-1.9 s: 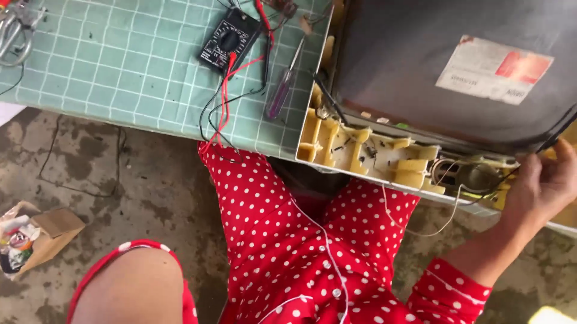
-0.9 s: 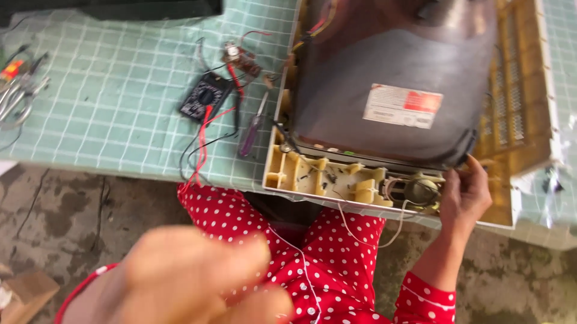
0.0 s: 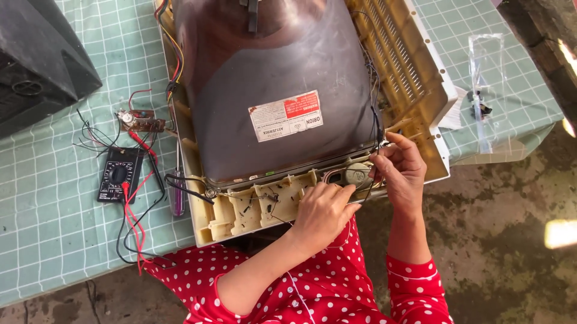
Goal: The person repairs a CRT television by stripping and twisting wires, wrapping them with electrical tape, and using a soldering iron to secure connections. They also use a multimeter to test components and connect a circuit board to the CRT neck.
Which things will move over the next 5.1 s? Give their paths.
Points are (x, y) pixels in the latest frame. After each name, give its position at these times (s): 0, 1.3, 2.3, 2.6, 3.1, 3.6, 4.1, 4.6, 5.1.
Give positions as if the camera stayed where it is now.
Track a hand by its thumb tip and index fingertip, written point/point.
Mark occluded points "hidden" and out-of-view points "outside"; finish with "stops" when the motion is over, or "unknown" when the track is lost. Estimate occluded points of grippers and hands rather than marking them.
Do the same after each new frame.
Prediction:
thin white wire: hidden (332, 246) (333, 251) (336, 254) (352, 234) (384, 220) (361, 241) (338, 262) (343, 250)
thin black wire: (368, 191) hidden (351, 197) (339, 202) (342, 207) (352, 194) (340, 200) (363, 207) (352, 200)
black sleeved cable with bare strand: (376, 124) (357, 118) (356, 120) (358, 125) (364, 132) (374, 138) (373, 140) (373, 138) (396, 135)
left hand: (359, 205)/(352, 186) (334, 194)/(336, 194) (322, 193)/(328, 191) (304, 200)/(309, 190) (315, 206)/(320, 198) (331, 201)/(336, 191) (315, 190)/(322, 180) (325, 181)/(330, 164) (341, 182)/(347, 177)
right hand: (378, 158)/(391, 135) (376, 127)/(380, 128) (385, 186)/(389, 169) (375, 192)/(382, 173) (298, 253)/(298, 232) (365, 249)/(351, 232) (304, 227)/(307, 224) (404, 195)/(395, 192) (373, 195)/(367, 193)

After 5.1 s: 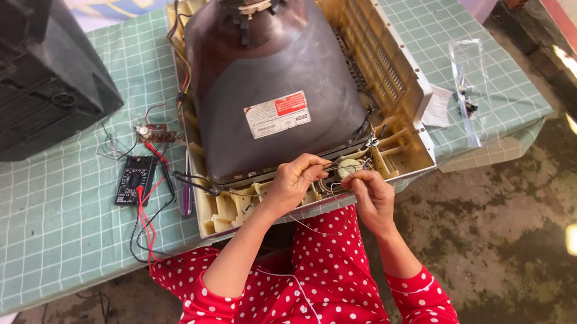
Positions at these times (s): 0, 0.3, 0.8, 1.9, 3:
thin white wire: (329, 233) (335, 227) (322, 222) (307, 224) hidden
thin black wire: (334, 184) (324, 169) (300, 170) hidden hidden
black sleeved cable with bare strand: (365, 121) (347, 112) (327, 109) hidden hidden
left hand: (321, 166)/(327, 163) (296, 162)/(303, 163) (272, 167)/(278, 168) (293, 187)/(292, 180) outside
right hand: (353, 180)/(348, 179) (394, 150)/(392, 143) (378, 143)/(370, 145) (330, 183)/(326, 174) unknown

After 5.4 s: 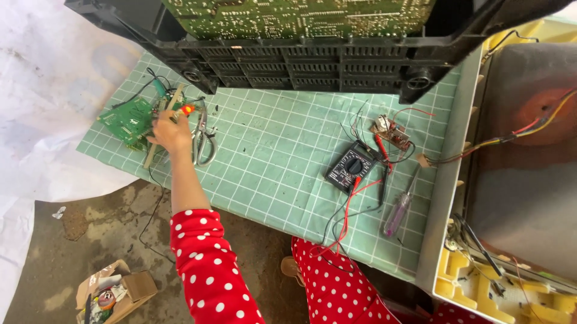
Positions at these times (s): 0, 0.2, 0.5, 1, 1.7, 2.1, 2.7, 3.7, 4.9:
black electrical tape roll: hidden (155, 117) (220, 166) (378, 222) (378, 216) (387, 221) (400, 241) stops
red and yellow lighter: (185, 111) (173, 102) (258, 151) (414, 232) (428, 239) stops
left hand: (181, 117)/(176, 115) (168, 111)/(161, 108) (239, 164)/(232, 157) (392, 237)/(391, 231) (406, 240)/(393, 215) (393, 238)/(391, 221) outside outside outside

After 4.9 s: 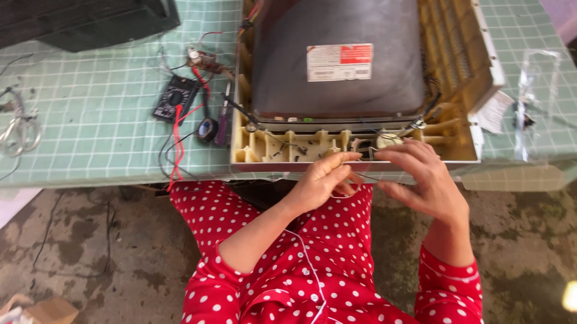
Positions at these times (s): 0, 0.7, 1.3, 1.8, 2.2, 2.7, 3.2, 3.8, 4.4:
black electrical tape roll: (207, 130) (207, 130) (207, 130) (207, 130) (207, 130) (207, 130) (214, 125) (207, 121) (337, 213)
thin white wire: (347, 194) (357, 167) (357, 170) (351, 168) (346, 167) (347, 171) (360, 164) (360, 168) (347, 173)
thin black wire: (368, 177) (371, 172) (374, 167) hidden hidden hidden hidden hidden hidden
left hand: (346, 166)/(359, 154) (342, 178)/(347, 174) (340, 191)/(342, 185) (339, 189)/(338, 189) (329, 190)/(327, 187) (317, 192)/(317, 189) (224, 142)/(218, 130) (222, 133)/(213, 131) (332, 223)/(333, 215)
right hand: (380, 181)/(379, 155) (352, 189)/(350, 183) (351, 194)/(347, 187) (347, 196)/(347, 192) (342, 192)/(341, 192) (331, 195)/(333, 195) (364, 178)/(366, 170) (361, 180)/(363, 178) (358, 186)/(359, 183)

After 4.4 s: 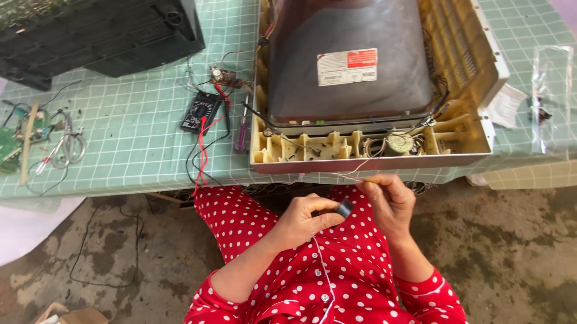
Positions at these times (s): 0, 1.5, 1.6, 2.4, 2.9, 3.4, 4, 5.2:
black electrical tape roll: (343, 209) (391, 210) (392, 209) (401, 207) (407, 211) (405, 211) hidden (391, 187)
thin white wire: (353, 172) (376, 165) (377, 163) (377, 156) (376, 156) (379, 159) (385, 162) (383, 163)
thin black wire: hidden (391, 160) (392, 159) (398, 161) (402, 161) (406, 161) (412, 159) hidden
left hand: (339, 220)/(341, 212) (364, 176)/(366, 187) (368, 174)/(371, 182) (375, 176)/(378, 174) (374, 174)/(375, 175) (378, 183)/(376, 185) (376, 179)/(374, 192) (372, 185)/(374, 189)
right hand: (365, 184)/(365, 181) (380, 189)/(378, 186) (380, 188)/(379, 185) (385, 182)/(383, 180) (391, 182)/(386, 177) (390, 186)/(388, 181) (389, 182)/(389, 181) (414, 152)/(390, 145)

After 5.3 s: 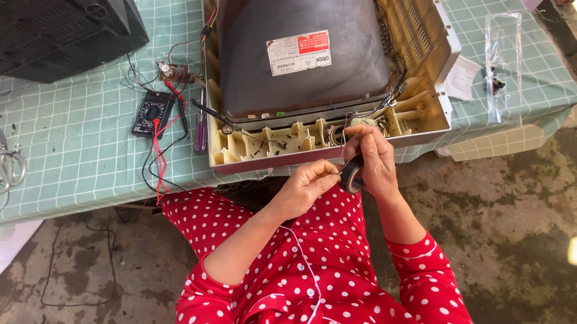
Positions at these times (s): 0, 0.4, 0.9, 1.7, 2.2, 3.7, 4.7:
black electrical tape roll: (352, 175) (346, 171) (328, 168) (327, 173) (327, 182) (324, 194) (326, 191)
left hand: (334, 177)/(339, 181) (332, 176)/(337, 180) (319, 176)/(325, 179) (322, 180)/(324, 182) (319, 177)/(320, 175) (310, 177)/(316, 174) (315, 182)/(323, 181)
right hand: (370, 134)/(349, 130) (362, 138)/(344, 133) (355, 180)/(381, 166) (335, 182)/(338, 183) (327, 197)/(333, 193) (324, 200)/(325, 195) (333, 191)/(330, 184)

